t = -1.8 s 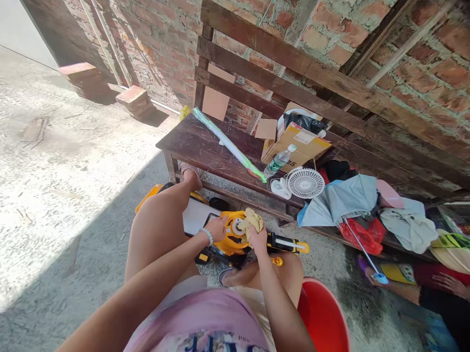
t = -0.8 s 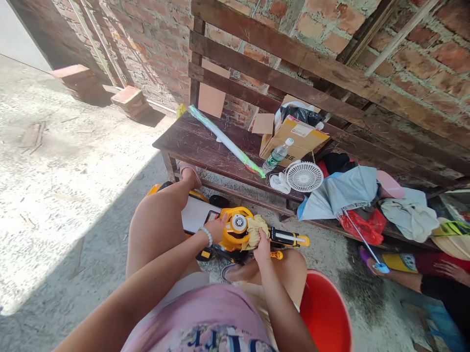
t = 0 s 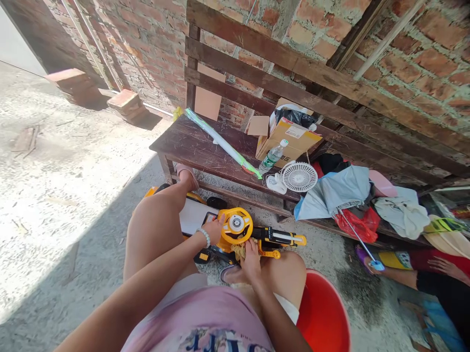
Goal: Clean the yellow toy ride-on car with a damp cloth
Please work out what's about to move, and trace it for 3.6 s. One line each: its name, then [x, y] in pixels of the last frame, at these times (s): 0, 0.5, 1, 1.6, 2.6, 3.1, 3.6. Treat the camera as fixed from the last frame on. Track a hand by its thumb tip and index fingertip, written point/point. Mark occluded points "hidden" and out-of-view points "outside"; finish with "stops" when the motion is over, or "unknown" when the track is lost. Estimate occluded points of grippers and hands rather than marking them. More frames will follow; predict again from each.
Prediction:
yellow cloth: [242, 251] [235, 246] [237, 248] [240, 250] [257, 250] [260, 231] [278, 229]
right hand: [244, 253]/[244, 241] [229, 246]/[223, 232] [218, 235]/[218, 232] [241, 248]/[237, 239] [272, 243]/[273, 225] [265, 232]/[268, 224] [285, 226]/[288, 225]

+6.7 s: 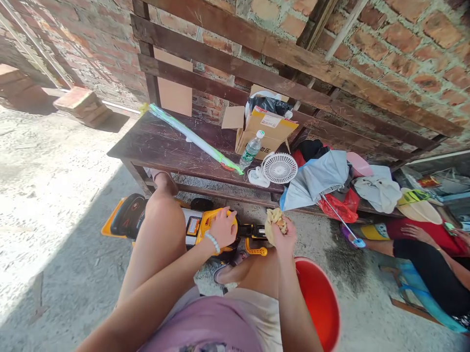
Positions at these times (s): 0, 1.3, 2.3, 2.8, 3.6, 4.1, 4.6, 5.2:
yellow cloth: [275, 224] [278, 234] [275, 234] [277, 239] [270, 238] [274, 236] [284, 237] [281, 233]
left hand: [237, 228]/[239, 215] [216, 245]/[221, 224] [223, 247]/[221, 222] stops
right hand: [271, 225]/[275, 220] [272, 229]/[273, 231] [271, 231]/[276, 228] [273, 236]/[271, 232] [265, 252]/[265, 237] [274, 242]/[280, 229] [288, 243]/[293, 231] [281, 244]/[282, 231]

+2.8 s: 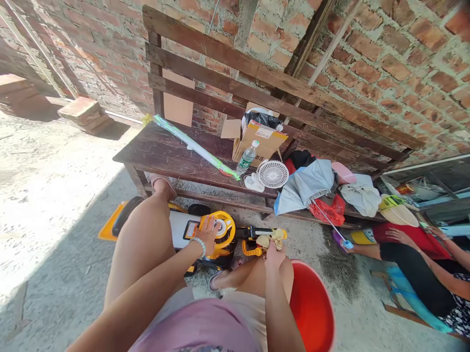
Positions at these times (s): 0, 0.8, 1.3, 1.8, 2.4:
right hand: [267, 236]/[266, 234] [260, 253]/[260, 239] [268, 244]/[274, 231] [281, 244]/[286, 233] [275, 245]/[276, 233]

